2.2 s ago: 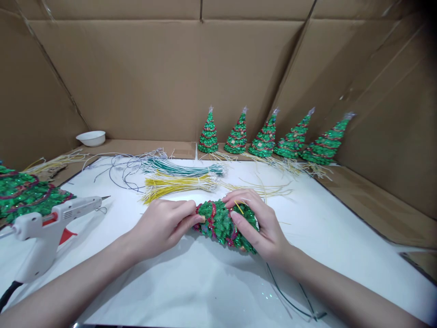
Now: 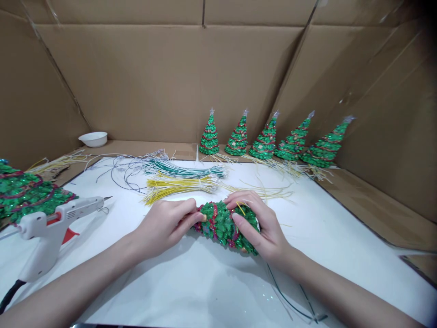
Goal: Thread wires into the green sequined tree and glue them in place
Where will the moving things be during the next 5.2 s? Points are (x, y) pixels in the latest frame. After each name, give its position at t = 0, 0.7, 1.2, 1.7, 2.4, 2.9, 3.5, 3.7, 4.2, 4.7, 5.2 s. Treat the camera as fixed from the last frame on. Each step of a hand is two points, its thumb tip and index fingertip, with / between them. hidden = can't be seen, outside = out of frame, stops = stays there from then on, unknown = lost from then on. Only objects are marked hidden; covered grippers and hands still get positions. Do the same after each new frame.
green sequined tree with red garland: (225, 225) (226, 234) stops
single yellow wire: hidden hidden (245, 191) (246, 191) (252, 184) (284, 165) (345, 114) (296, 113) (238, 149) (235, 164) (249, 181)
left hand: (200, 213)/(189, 223) (180, 193)/(179, 196) (173, 193)/(173, 194) (175, 197)/(171, 200) (176, 198)/(172, 202) (177, 198)/(173, 202) (179, 187)/(178, 190) (188, 181)/(195, 172) (218, 219)/(223, 185) (218, 236)/(244, 238) (212, 220)/(224, 222)
right hand: (235, 215)/(229, 212) (298, 176)/(264, 183) (247, 188)/(249, 191) (251, 189)/(249, 188) (262, 176)/(262, 179) (318, 151)/(310, 158) (419, 68)/(393, 89) (401, 31)/(356, 73) unknown

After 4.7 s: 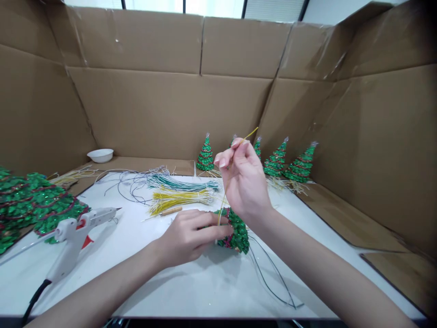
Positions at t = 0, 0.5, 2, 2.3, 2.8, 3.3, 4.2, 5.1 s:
single yellow wire: (227, 180) (237, 191) (221, 212) (222, 211) (221, 213) (218, 209) (216, 204) (214, 197)
left hand: (217, 233)/(235, 233) (212, 221)/(221, 223) (208, 211)/(213, 212) (211, 213)/(214, 213) (212, 214)/(213, 219) (209, 211)/(211, 217) (207, 204)/(209, 211) (194, 193)/(193, 196)
right hand: (241, 140)/(234, 150) (246, 180)/(240, 174) (216, 211)/(218, 213) (217, 211)/(220, 215) (217, 211)/(217, 215) (216, 210)/(215, 215) (214, 204)/(213, 210) (224, 198)/(227, 205)

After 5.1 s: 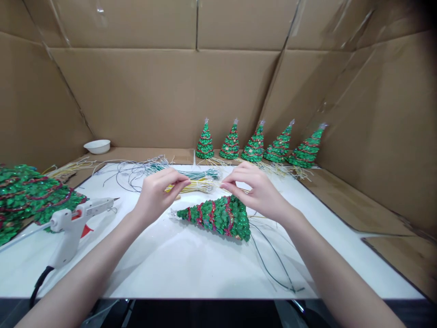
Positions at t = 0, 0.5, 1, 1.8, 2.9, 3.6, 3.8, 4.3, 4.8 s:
single yellow wire: (210, 184) (208, 189) (209, 192) (209, 203) (211, 201) (212, 201) (213, 202) (210, 201) (207, 199)
left hand: (189, 181)/(188, 184) (189, 183)/(189, 190) (201, 189)/(202, 193) (206, 200)/(205, 202) (207, 199)/(208, 202) (209, 202)/(209, 207) (209, 203)/(210, 209) (207, 202)/(212, 202) (201, 199)/(207, 201)
right hand: (221, 185)/(225, 193) (215, 190)/(218, 198) (211, 192)/(216, 200) (224, 229)/(210, 197) (219, 234)/(205, 202) (219, 233)/(205, 202) (219, 233)/(206, 203) (217, 232)/(205, 201) (222, 201)/(214, 182)

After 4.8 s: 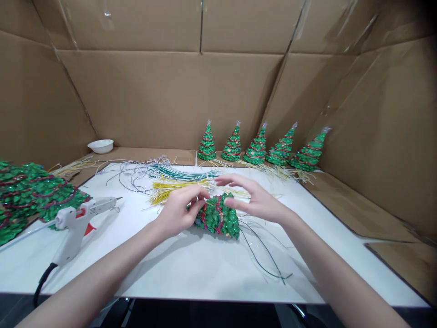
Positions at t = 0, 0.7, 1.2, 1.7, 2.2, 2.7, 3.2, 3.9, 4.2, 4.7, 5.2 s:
left hand: (202, 200)/(209, 202) (206, 201)/(211, 205) (206, 201)/(210, 201) (212, 201)/(218, 204) (210, 204)/(211, 202) (199, 203)/(203, 203) (201, 202)/(207, 204) (204, 202)/(213, 202) (206, 203)/(215, 205) (205, 202)/(213, 205) (205, 200)/(210, 200)
right hand: (224, 202)/(216, 184) (234, 217)/(231, 221) (233, 209)/(231, 215) (232, 219)/(219, 216) (234, 209)/(233, 215) (254, 205)/(259, 213) (258, 205)/(254, 207) (238, 212)/(241, 220) (233, 211)/(231, 219) (236, 205)/(236, 216) (233, 203)/(240, 217)

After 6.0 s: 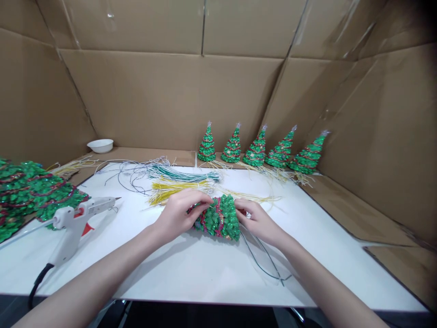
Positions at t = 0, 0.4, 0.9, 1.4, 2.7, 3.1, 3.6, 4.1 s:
right hand: (228, 208)/(227, 220) (227, 210)/(224, 221) (227, 210)/(222, 219) (227, 212)/(223, 221) (230, 213)/(224, 218) stops

